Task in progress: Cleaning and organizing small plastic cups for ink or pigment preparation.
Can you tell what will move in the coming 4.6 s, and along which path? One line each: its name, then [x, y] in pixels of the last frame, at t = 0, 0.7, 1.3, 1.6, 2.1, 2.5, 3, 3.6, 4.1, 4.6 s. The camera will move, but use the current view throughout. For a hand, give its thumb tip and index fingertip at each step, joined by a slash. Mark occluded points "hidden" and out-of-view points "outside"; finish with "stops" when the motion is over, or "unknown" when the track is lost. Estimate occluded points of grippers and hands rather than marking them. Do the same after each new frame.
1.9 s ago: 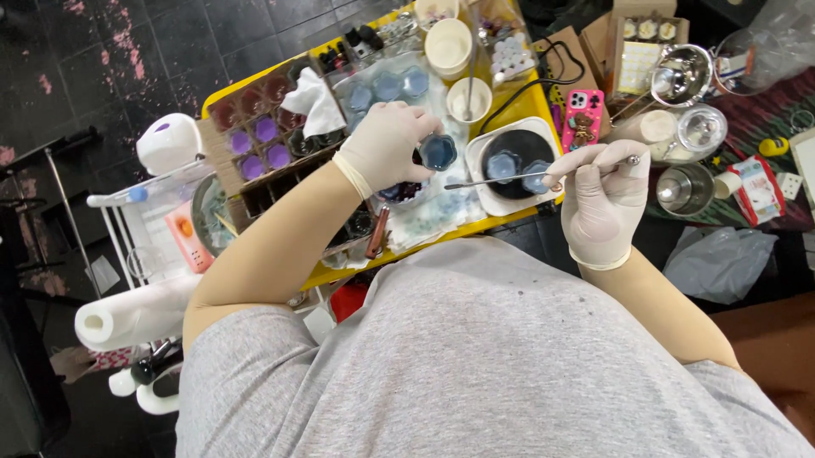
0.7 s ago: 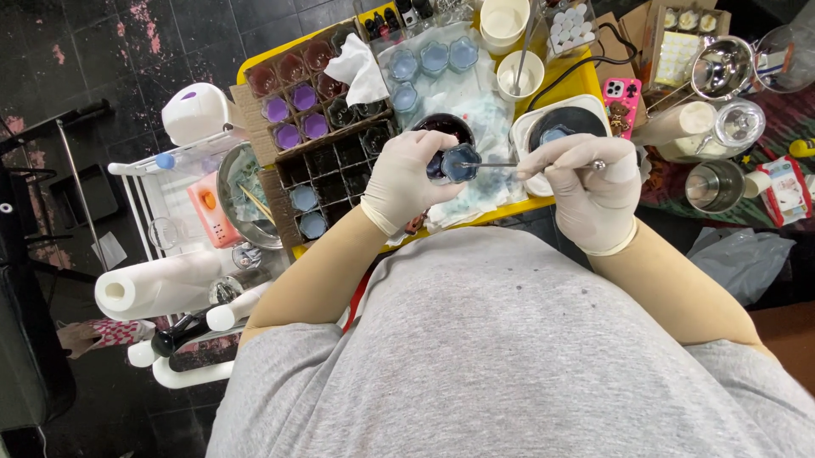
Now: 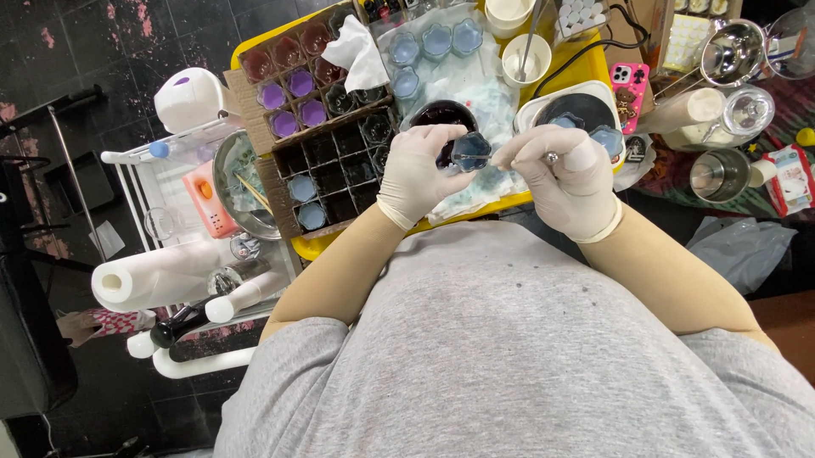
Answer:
small faceted clear cup with blue residue: [470, 151] [461, 152] [463, 152] [465, 152] [464, 147] [462, 148] [463, 149] [461, 147] [458, 146] [429, 145]
long thin metal stirring spoon: [507, 156] [505, 152] [504, 162] [500, 158] [467, 178] [468, 187] [487, 167] [506, 129] [486, 161] [491, 134]
left hand: [474, 173]/[465, 134] [469, 176]/[453, 135] [467, 175]/[452, 134] [468, 175]/[455, 136] [469, 175]/[453, 131] [469, 171]/[453, 129] [468, 173]/[454, 131] [469, 172]/[452, 132] [464, 169]/[449, 131] [433, 161]/[421, 134]
right hand: [519, 160]/[529, 153] [516, 154]/[524, 153] [518, 164]/[522, 166] [505, 161]/[515, 161] [486, 189]/[474, 191] [490, 203]/[475, 209] [504, 173]/[499, 177] [510, 126]/[528, 116] [498, 170]/[497, 172] [503, 126]/[519, 122]

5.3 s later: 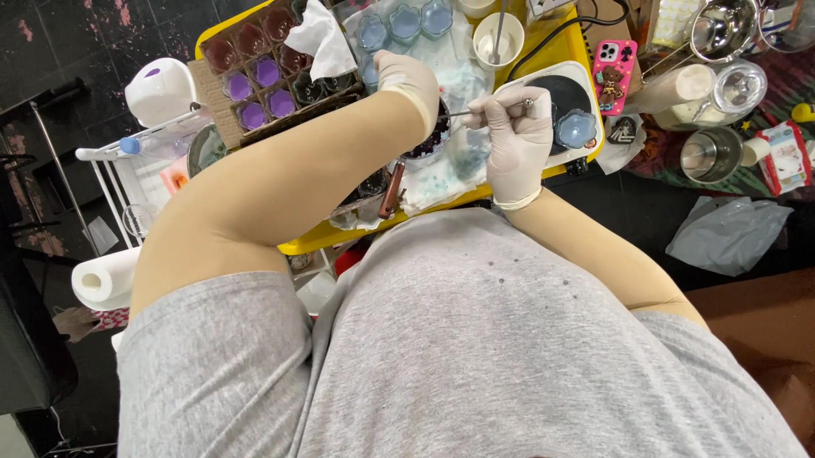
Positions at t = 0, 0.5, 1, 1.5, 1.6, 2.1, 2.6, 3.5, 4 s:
long thin metal stirring spoon: [478, 112] [476, 119] [475, 118] [478, 115] [480, 112] [498, 104] [484, 109] [486, 106] [490, 111]
left hand: [407, 126]/[408, 110] [411, 101]/[410, 93] [414, 112]/[413, 95] [423, 106]/[423, 96] [425, 121]/[425, 102] [430, 70]/[431, 70] [423, 112]/[425, 90] [402, 120]/[403, 101] [347, 135]/[325, 122]
right hand: [488, 102]/[500, 100] [489, 106]/[500, 104] [499, 103]/[502, 105] [508, 102]/[506, 106] [514, 99]/[512, 103] [531, 91]/[529, 95] [515, 91]/[516, 95] [515, 88]/[520, 90] [529, 97]/[537, 98]

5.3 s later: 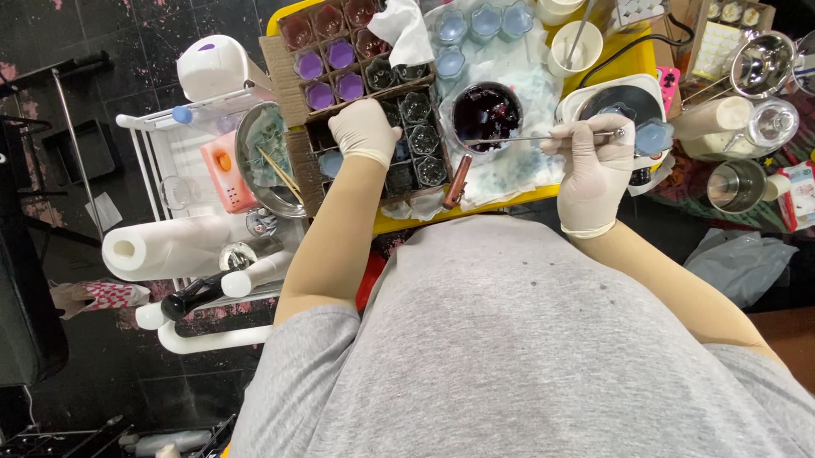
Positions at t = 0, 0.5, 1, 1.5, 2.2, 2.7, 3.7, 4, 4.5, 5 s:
long thin metal stirring spoon: [542, 137] [549, 134] [416, 113] [402, 115] [423, 92] [407, 110] [406, 111] [407, 118] [414, 118] [412, 112]
left hand: [401, 133]/[374, 126] [387, 123]/[358, 110] [390, 122]/[359, 107] [386, 124]/[360, 108] [381, 122]/[353, 108] [381, 127]/[353, 114] stops
right hand: [580, 127]/[587, 126] [596, 124]/[602, 126] [437, 107]/[427, 109] [419, 122]/[413, 116] [458, 71]/[448, 74] [428, 112]/[422, 112] [427, 112]/[424, 112] [430, 130]/[425, 120] [444, 122]/[436, 122] [439, 112]/[429, 112]

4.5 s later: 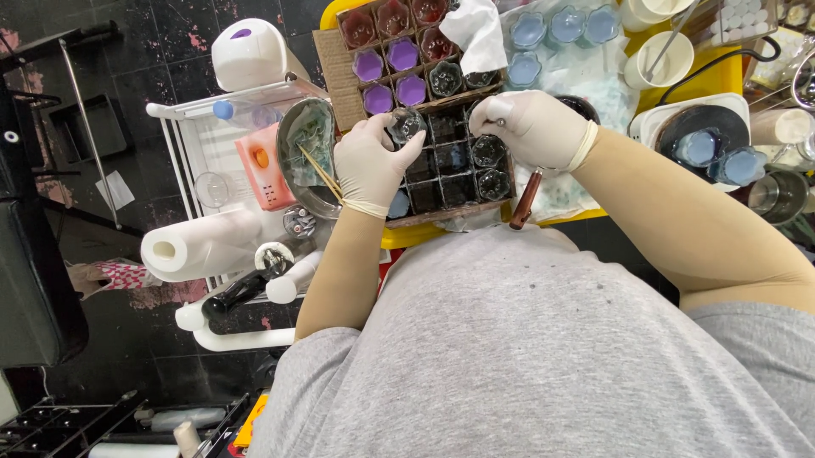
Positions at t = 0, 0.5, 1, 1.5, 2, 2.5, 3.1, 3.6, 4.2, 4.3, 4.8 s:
small faceted clear cup with blue residue: [405, 126] [404, 126] [402, 123] [408, 124] [433, 117] [441, 120] stops
long thin metal stirring spoon: [453, 126] [453, 121] [456, 121] [485, 112] [640, 163] [645, 173] [647, 178] [787, 183] [798, 192] [798, 189] [794, 184]
left hand: [422, 137]/[396, 121] [422, 138]/[395, 123] [418, 134]/[391, 119] [424, 137]/[397, 123] [448, 129]/[422, 108] [454, 135]/[427, 112] [447, 119]/[431, 107] [559, 143]/[556, 115] [639, 159]/[643, 111] [641, 160]/[642, 114] [647, 155]/[638, 112]
right hand: [484, 132]/[476, 131] [481, 122]/[471, 121] [484, 127]/[479, 124] [505, 113]/[501, 112] [698, 167]/[701, 161] [696, 183]/[693, 173] [694, 186]/[689, 178] outside outside outside outside

